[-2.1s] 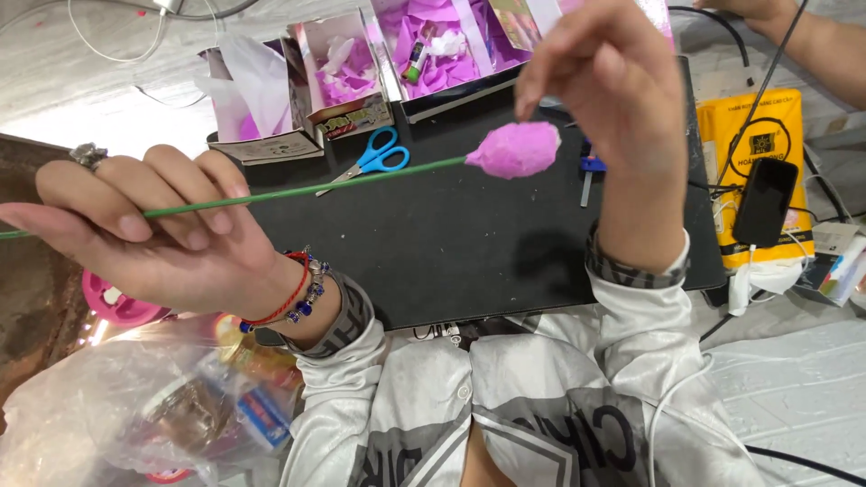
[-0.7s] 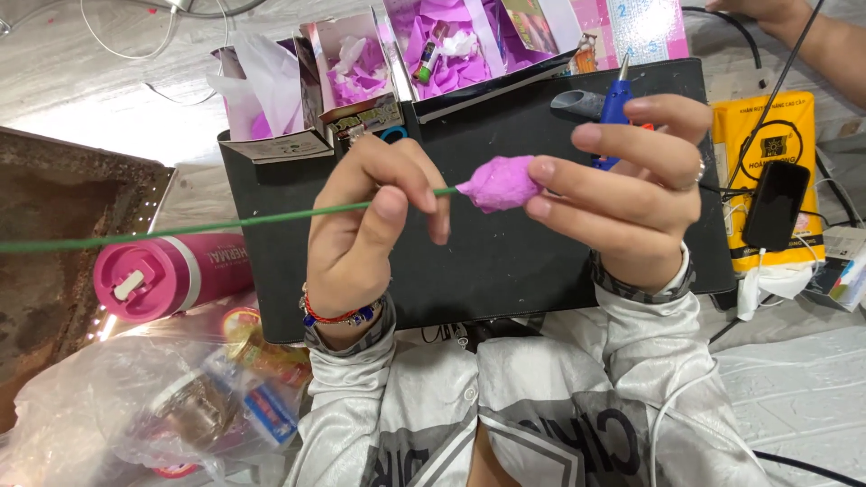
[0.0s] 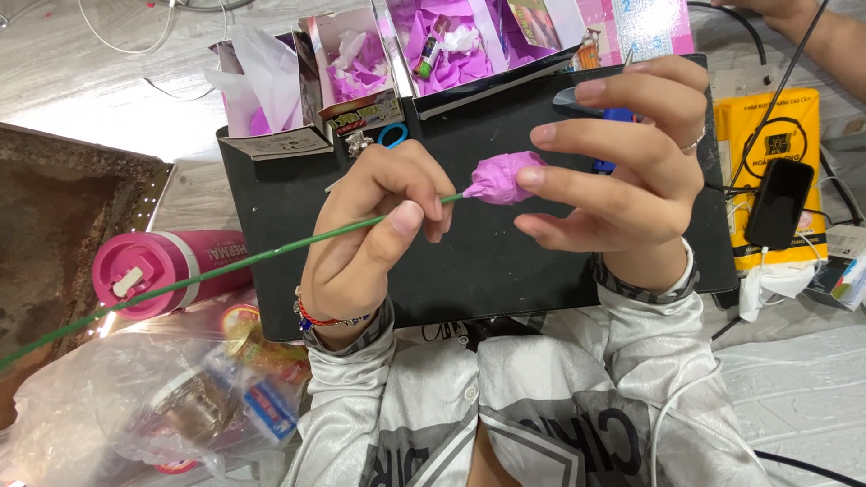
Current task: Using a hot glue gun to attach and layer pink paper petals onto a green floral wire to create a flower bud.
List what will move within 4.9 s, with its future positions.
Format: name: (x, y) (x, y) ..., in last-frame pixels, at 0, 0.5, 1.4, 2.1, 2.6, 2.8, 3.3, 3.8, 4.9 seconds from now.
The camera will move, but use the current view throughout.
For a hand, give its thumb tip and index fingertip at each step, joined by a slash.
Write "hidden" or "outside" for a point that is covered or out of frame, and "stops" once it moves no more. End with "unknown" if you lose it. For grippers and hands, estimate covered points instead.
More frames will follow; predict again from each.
pink paper flower bud on green wire stem: (501, 179) (496, 204) (490, 187) (471, 181) (471, 187) (473, 189) (475, 214) (485, 188) (504, 190)
left hand: (413, 213)/(430, 209) (412, 206)/(431, 215) (391, 177)/(413, 189) (373, 159)/(395, 170) (382, 162)/(402, 173) (383, 162)/(402, 172) (381, 165)/(399, 182) (460, 203)/(446, 168) (492, 213)/(480, 188)
right hand: (508, 214)/(519, 174) (541, 277)/(511, 197) (495, 205)/(517, 182) (484, 196)/(491, 200) (485, 214)/(501, 203) (489, 208)/(511, 200) (490, 268)/(502, 212) (490, 220)/(520, 171) (489, 198)/(513, 180)

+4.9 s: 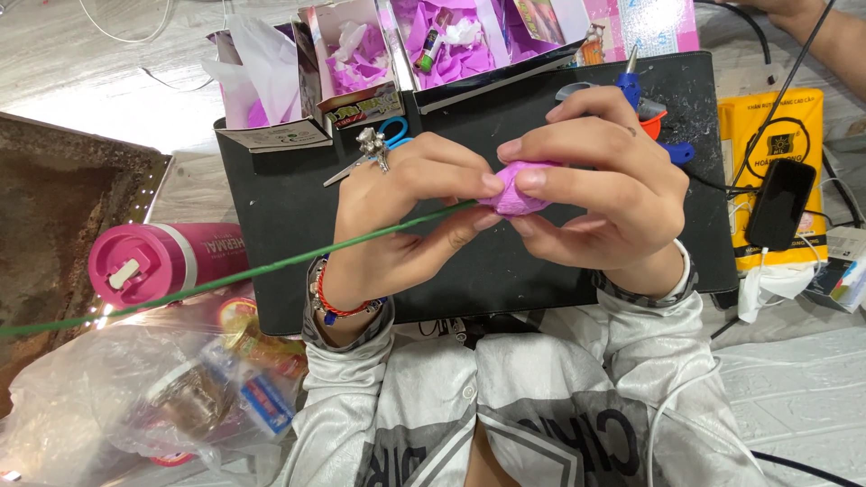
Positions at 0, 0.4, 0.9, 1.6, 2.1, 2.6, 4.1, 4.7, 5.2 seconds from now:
pink paper flower bud on green wire stem: (514, 189) (522, 191) (527, 193) (557, 158) (522, 139) (523, 172) (503, 122) (547, 129) (540, 157)
left hand: (501, 213)/(490, 186) (509, 214)/(501, 195) (509, 225)/(507, 199) (520, 219)/(536, 180) (463, 192)/(474, 157) (449, 204)/(472, 180) (441, 116)/(457, 114) unknown
right hand: (497, 197)/(523, 179) (505, 218)/(528, 183) (510, 206)/(533, 183) (528, 176)/(563, 162) (634, 224)/(614, 180) (587, 181)/(611, 175) (523, 122)/(501, 120) (569, 125)/(542, 107) (560, 132)/(531, 156)

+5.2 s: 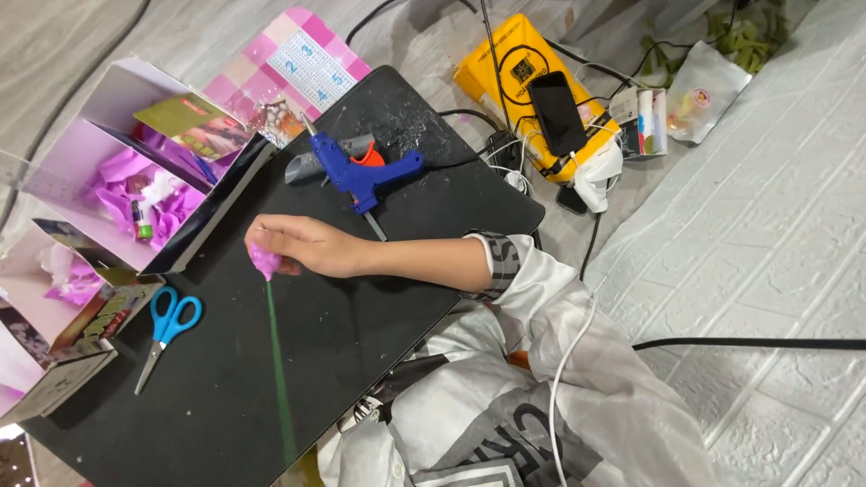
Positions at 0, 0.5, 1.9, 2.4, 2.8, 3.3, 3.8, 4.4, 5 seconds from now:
pink paper flower bud on green wire stem: (265, 258) (274, 289) stops
right hand: (260, 231)/(260, 261) (268, 287)/(262, 295) (277, 268)/(250, 276) (287, 276)/(248, 279) (292, 275)/(250, 280) (288, 273)/(262, 269) (277, 286)/(275, 270) (280, 273)/(287, 264) (280, 287)/(270, 270)

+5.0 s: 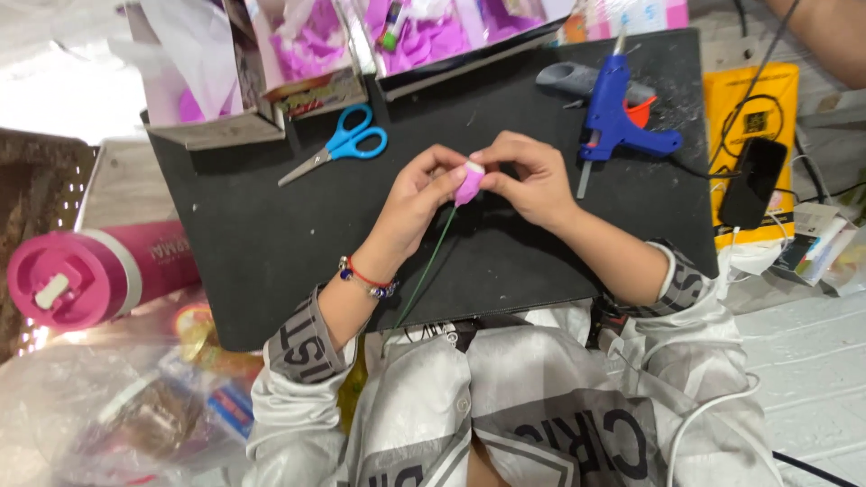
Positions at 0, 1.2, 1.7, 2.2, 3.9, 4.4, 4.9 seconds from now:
pink paper flower bud on green wire stem: (468, 184) (446, 173) (443, 178) (447, 180) (452, 186) (450, 184) (458, 188)
large divided cardboard box of pink petals: (453, 30) (453, 30) (453, 30) (453, 30) (453, 30) (453, 30) (446, 6)
left hand: (463, 171)/(469, 165) (441, 154)/(455, 146) (442, 161)/(454, 153) (444, 163)/(456, 155) (449, 167)/(463, 159) (448, 164)/(462, 158) (455, 171)/(472, 166)

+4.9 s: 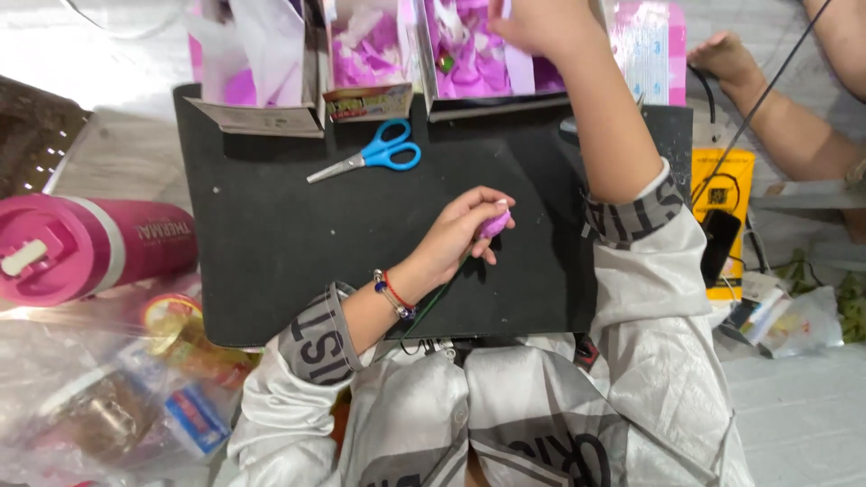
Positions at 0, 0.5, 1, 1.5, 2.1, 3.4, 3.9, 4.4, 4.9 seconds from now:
pink paper flower bud on green wire stem: (495, 221) (465, 189) (464, 188) (483, 220) (506, 218) (506, 220) (508, 227) (509, 220) (505, 234)
small pink paper petal: hidden hidden hidden (510, 182) (516, 206) (520, 213) (516, 219) (520, 212) (529, 222)
large divided cardboard box of pink petals: (507, 57) (511, 79) (557, 119) stops
left hand: (497, 205)/(510, 203) (463, 172)/(468, 141) (462, 170)/(474, 153) (492, 216)/(496, 190) (513, 233)/(504, 182) (511, 226)/(504, 201) (510, 226)/(511, 202) (502, 214)/(500, 195) (514, 246)/(499, 209)
right hand: (502, 16)/(506, 13) (516, 1)/outside (506, 116)/(507, 109) (513, 185)/(508, 183) (520, 210)/(524, 201) (536, 202)/(527, 203) (529, 215)/(524, 212) (533, 219)/(530, 219) (537, 220)/(536, 217)

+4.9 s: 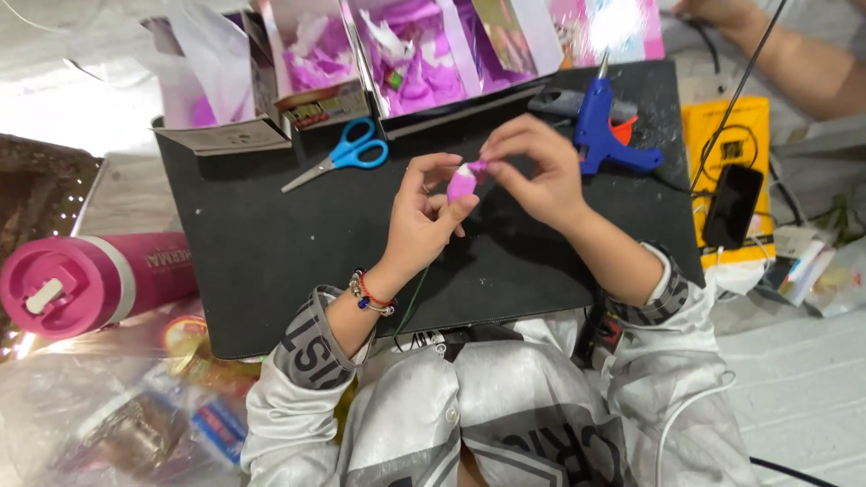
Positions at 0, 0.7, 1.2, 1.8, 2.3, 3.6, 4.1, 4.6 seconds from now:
pink paper flower bud on green wire stem: (461, 184) (468, 182) (471, 181) (468, 182) (463, 183) (473, 193) (472, 196) (481, 185)
small pink paper petal: (478, 166) (471, 162) (477, 167) (475, 168) (469, 169) (476, 183) (478, 186) (500, 170)
left hand: (470, 194)/(453, 161) (477, 192)/(462, 157) (478, 192)/(466, 160) (464, 183)/(468, 163) (445, 176)/(456, 161) (465, 184)/(454, 170) (450, 173)/(466, 171) (454, 173)/(465, 157)
right hand: (484, 163)/(485, 161) (480, 161)/(475, 161) (486, 163)/(482, 166) (486, 163)/(481, 167) (484, 176)/(480, 174) (482, 182)/(466, 170) (480, 185)/(471, 176) (496, 183)/(486, 163)

